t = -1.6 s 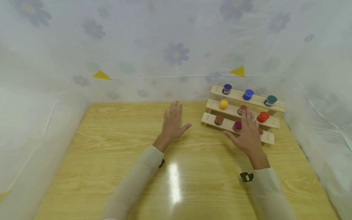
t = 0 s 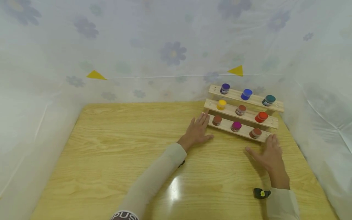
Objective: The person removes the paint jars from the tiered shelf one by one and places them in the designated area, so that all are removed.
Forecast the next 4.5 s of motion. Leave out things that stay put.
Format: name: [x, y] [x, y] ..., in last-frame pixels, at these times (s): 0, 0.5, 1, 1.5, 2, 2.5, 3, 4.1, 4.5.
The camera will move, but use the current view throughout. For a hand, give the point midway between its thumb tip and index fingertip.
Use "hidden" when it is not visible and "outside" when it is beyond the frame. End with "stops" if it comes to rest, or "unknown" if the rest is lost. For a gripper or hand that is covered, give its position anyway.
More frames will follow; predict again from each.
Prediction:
right hand: [262, 142] [260, 143] [260, 143] [260, 144] [260, 144] [261, 144] [261, 144] [285, 111] [278, 100]

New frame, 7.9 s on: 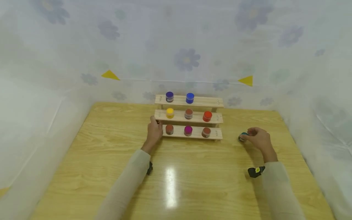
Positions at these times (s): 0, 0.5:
right hand: [247, 132] [232, 101]

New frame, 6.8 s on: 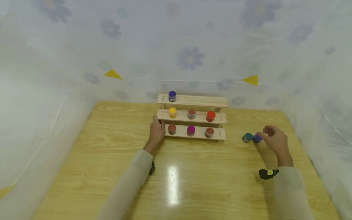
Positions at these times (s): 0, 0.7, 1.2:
right hand: [264, 130] [248, 101] [229, 89]

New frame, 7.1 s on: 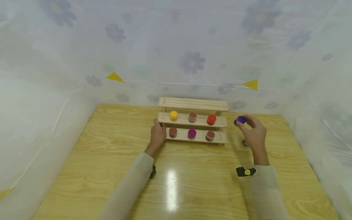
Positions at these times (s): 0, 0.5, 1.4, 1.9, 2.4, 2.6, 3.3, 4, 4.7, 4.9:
dark purple paint jar: [240, 121] [254, 126] [271, 136] [272, 140] [270, 142] stops
right hand: [243, 119] [257, 124] [275, 134] [277, 138] [275, 140] [274, 141] [274, 140] [276, 125] [260, 114] [253, 112]

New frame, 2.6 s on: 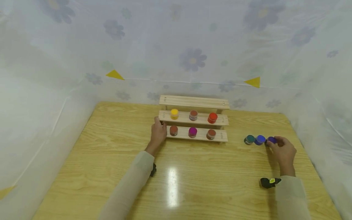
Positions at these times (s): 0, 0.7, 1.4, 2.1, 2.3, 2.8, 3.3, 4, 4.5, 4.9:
right hand: [276, 139] [275, 139] [278, 124] [262, 112] [255, 111] [237, 109] [223, 112] [215, 116] stops

